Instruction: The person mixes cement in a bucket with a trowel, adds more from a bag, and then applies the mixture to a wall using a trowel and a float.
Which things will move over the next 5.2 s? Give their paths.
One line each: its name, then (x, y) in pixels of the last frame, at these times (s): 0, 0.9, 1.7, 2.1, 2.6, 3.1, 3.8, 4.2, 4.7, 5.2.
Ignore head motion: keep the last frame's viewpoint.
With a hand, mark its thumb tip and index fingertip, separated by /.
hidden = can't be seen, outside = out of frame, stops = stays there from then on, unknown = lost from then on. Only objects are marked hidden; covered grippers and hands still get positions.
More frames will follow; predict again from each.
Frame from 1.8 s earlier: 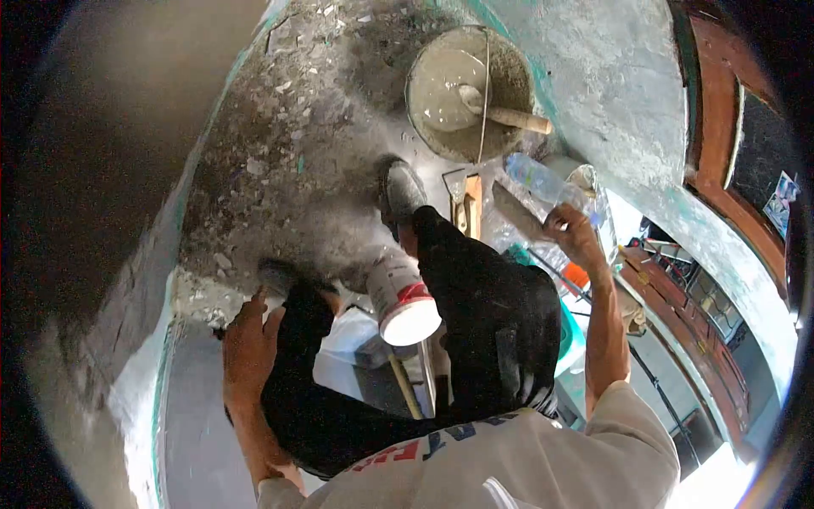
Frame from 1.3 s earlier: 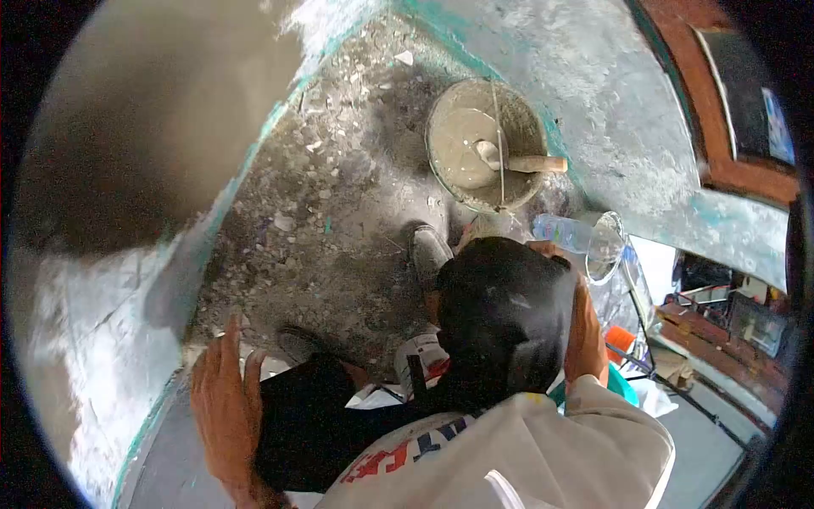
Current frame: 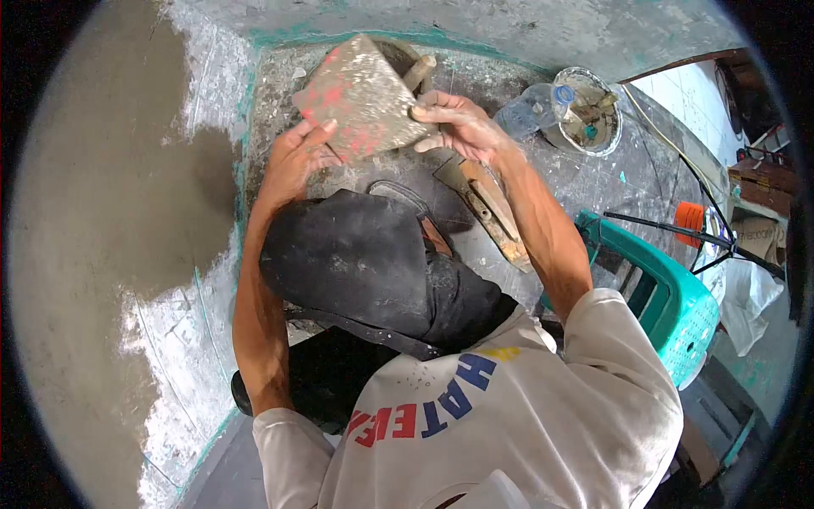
flat square plastering sheet with red marks: (362, 102) (270, 103) (266, 103) (285, 79) (311, 100) (303, 99) (277, 73) (267, 67) (293, 79) (279, 84)
small cement-covered putty knife: (454, 177) (460, 179) (461, 186) (360, 116) (336, 54) (348, 85) (345, 97) (338, 84) (341, 56) (401, 81)
left hand: (330, 125)/(341, 123) (253, 135)/(259, 119) (227, 117)/(232, 110) (248, 91)/(240, 85) (272, 98)/(262, 90) (264, 91)/(266, 82) (247, 85)/(244, 73) (238, 83)/(234, 74) (249, 85)/(262, 79) (232, 91)/(245, 84)
right hand: (423, 113)/(414, 115) (476, 213)/(474, 202) (467, 201)/(470, 192) (407, 162)/(386, 133) (357, 81)/(351, 59) (372, 105)/(375, 90) (371, 112)/(366, 96) (373, 105)/(365, 91) (375, 84)/(369, 61) (423, 119)/(423, 99)

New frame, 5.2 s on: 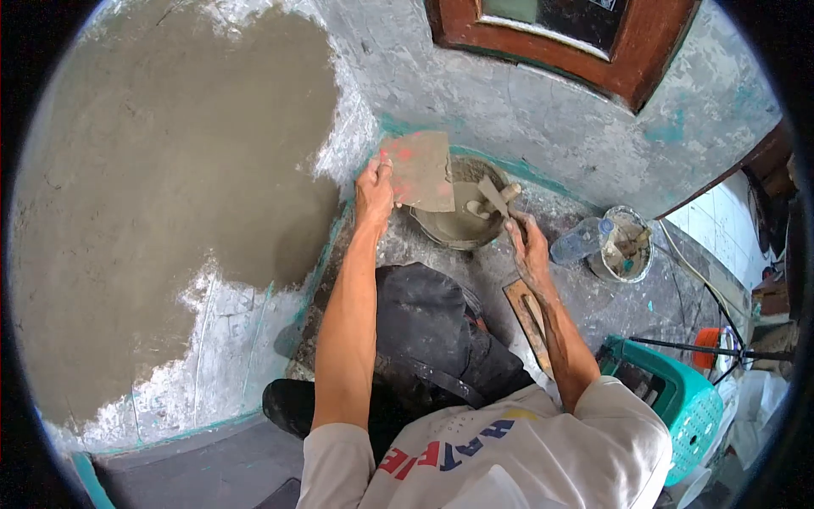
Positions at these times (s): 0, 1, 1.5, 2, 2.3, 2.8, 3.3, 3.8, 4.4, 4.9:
flat square plastering sheet with red marks: (418, 171) (435, 169) (447, 166) (392, 131) (387, 154) (391, 152) (417, 156) (427, 162) (416, 166) (420, 165)
small cement-covered putty knife: (495, 199) (500, 188) (506, 161) (498, 202) (478, 223) (511, 212) (448, 137) (452, 124) (465, 129) (502, 194)
left hand: (387, 159)/(393, 159) (410, 180)/(415, 166) (416, 180)/(424, 169) (377, 158)/(368, 161) (367, 164)/(353, 160) (364, 160)/(360, 156) (391, 161)/(382, 147) (404, 160)/(396, 143) (387, 159)/(385, 149) (388, 153)/(392, 140)
right hand: (506, 229)/(509, 215) (522, 220)/(522, 209) (519, 169)/(523, 159) (514, 183)/(504, 184) (489, 232)/(491, 225) (536, 252)/(534, 231) (468, 170)/(468, 155) (471, 155)/(470, 140) (499, 156)/(496, 146) (525, 207)/(522, 212)

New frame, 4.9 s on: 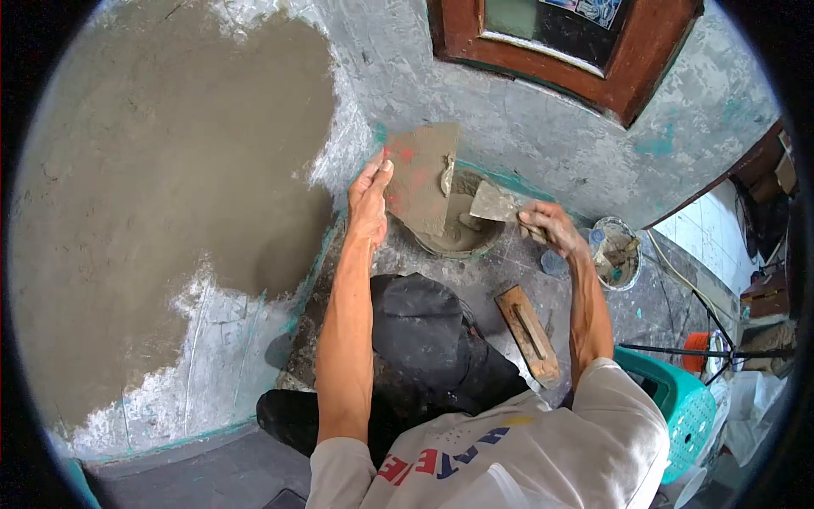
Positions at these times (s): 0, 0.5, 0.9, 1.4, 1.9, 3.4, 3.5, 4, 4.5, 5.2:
flat square plastering sheet with red marks: (420, 176) (421, 172) (377, 164) (379, 167) (383, 171) (385, 190) (387, 189) (385, 185) (379, 174) (373, 175)
small cement-covered putty knife: (499, 205) (466, 177) (471, 155) (469, 220) (461, 225) (470, 235) (469, 234) (467, 236) (474, 235) (443, 229)
left hand: (390, 163)/(393, 151) (394, 163)/(385, 149) (355, 175)/(346, 172) (355, 180)/(345, 176) (363, 181)/(354, 176) (362, 184)/(357, 187) (359, 184)/(353, 186) (367, 186)/(342, 182) (355, 189)/(348, 183) (354, 186)/(345, 183)
right hand: (520, 218)/(517, 223) (481, 217)/(480, 198) (489, 185)/(490, 181) (481, 220)/(487, 217) (475, 236)/(477, 235) (492, 244)/(490, 236) (490, 247)/(490, 241) (498, 257)/(494, 248) (486, 254)/(492, 259) (449, 226)/(452, 226)

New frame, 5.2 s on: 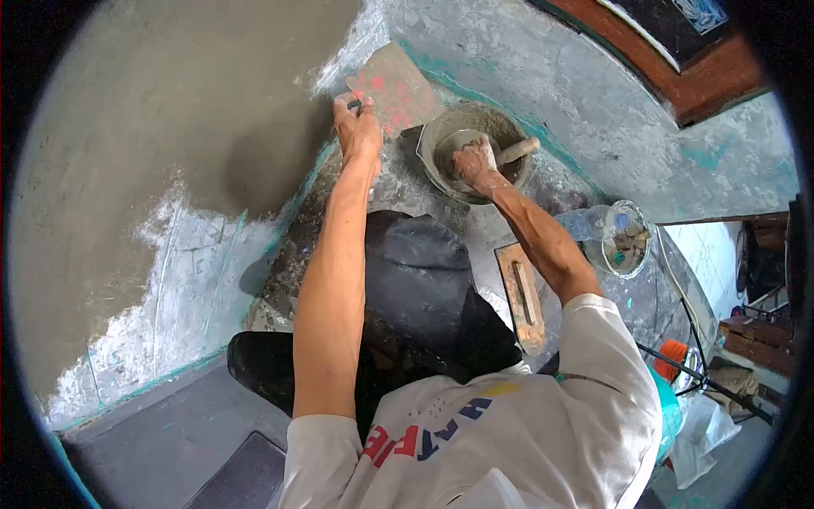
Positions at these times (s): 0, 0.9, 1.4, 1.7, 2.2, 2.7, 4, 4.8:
flat square plastering sheet with red marks: (396, 90) (399, 91) (404, 93) (400, 98) (439, 119) (434, 101) (414, 80) hidden
small cement-covered putty knife: (458, 165) (475, 159) (461, 166) (475, 150) (480, 103) (505, 135) (490, 176) (497, 195)
left hand: (370, 99)/(359, 96) (372, 99)/(363, 96) (379, 97)/(366, 93) (368, 104)/(362, 102) (411, 111)/(407, 111) (403, 96)/(405, 90) (383, 85)/(377, 91) unknown
right hand: (465, 164)/(468, 164) (486, 152)/(489, 151) (481, 162)/(483, 160) (488, 162)/(494, 171) (513, 141)/(516, 118) (520, 163)/(524, 143) (487, 164)/(497, 129) unknown

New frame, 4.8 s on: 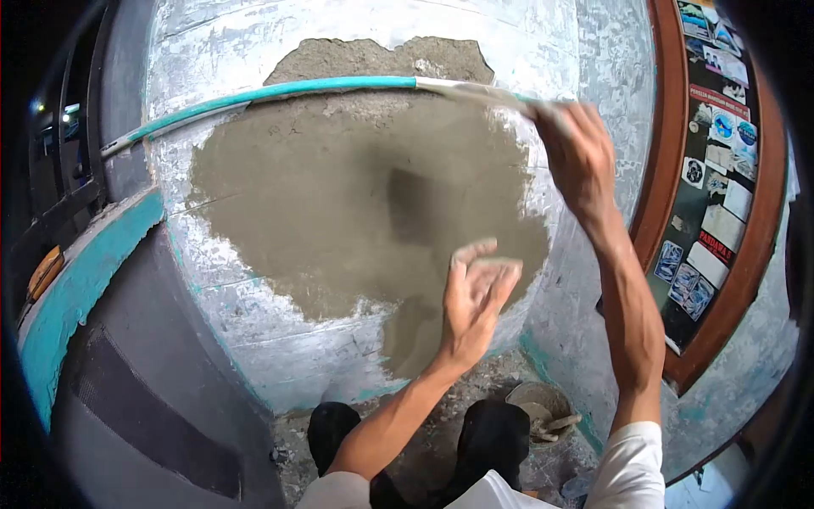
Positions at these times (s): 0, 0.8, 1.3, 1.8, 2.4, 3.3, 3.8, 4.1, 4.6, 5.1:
flat square plastering sheet with red marks: (481, 94) (317, 47) hidden hidden (440, 311) (444, 346) (444, 349) (452, 354) (454, 358) (468, 374)
small cement-covered putty knife: (544, 435) (544, 435) (544, 435) (544, 435) (541, 430) (537, 423) (532, 418) (533, 419) stops
left hand: (509, 273)/(493, 247) (415, 367)/(411, 346) unknown
right hand: (543, 123)/(537, 109) (339, 29)/(352, 23) unknown

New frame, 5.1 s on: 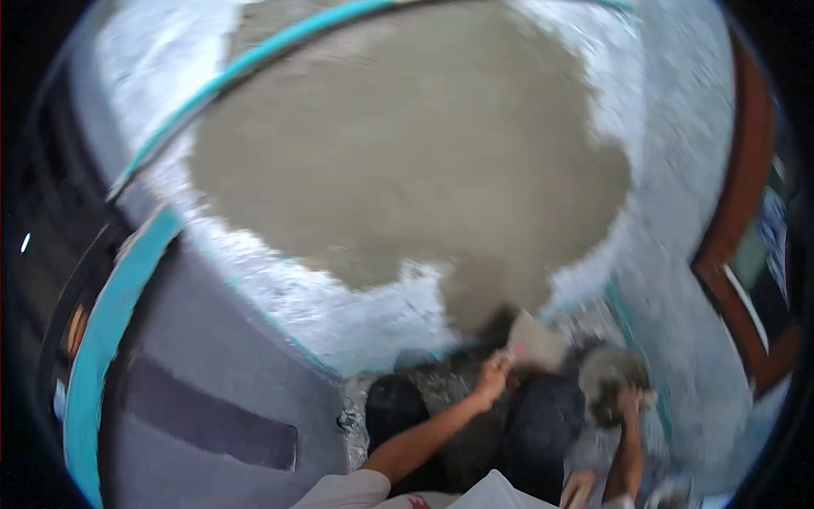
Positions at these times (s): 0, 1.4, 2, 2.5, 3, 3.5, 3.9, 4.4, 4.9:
flat square plastering sheet with red marks: (535, 344) (596, 354) (577, 356) (579, 355) (590, 360) (587, 341) (599, 291) (553, 136) outside
small cement-covered putty knife: (610, 397) (627, 384) (592, 390) (607, 389) (624, 368) (619, 402) (618, 411) (616, 430) (616, 430)
left hand: (512, 356)/(513, 355) (573, 340)/(576, 343) (556, 343)/(557, 345) (559, 342)/(560, 345) (570, 343)/(573, 346) (562, 330)/(566, 334) (574, 300)/(574, 303) (539, 190)/(539, 182) (457, 324)/(449, 303)
right hand: (616, 393)/(619, 388) (636, 409)/(642, 397) (603, 392)/(605, 393) (619, 399)/(621, 400) (634, 391)/(641, 376) (620, 420)/(626, 403) (611, 351)/(616, 323) (608, 192)/(595, 155) outside

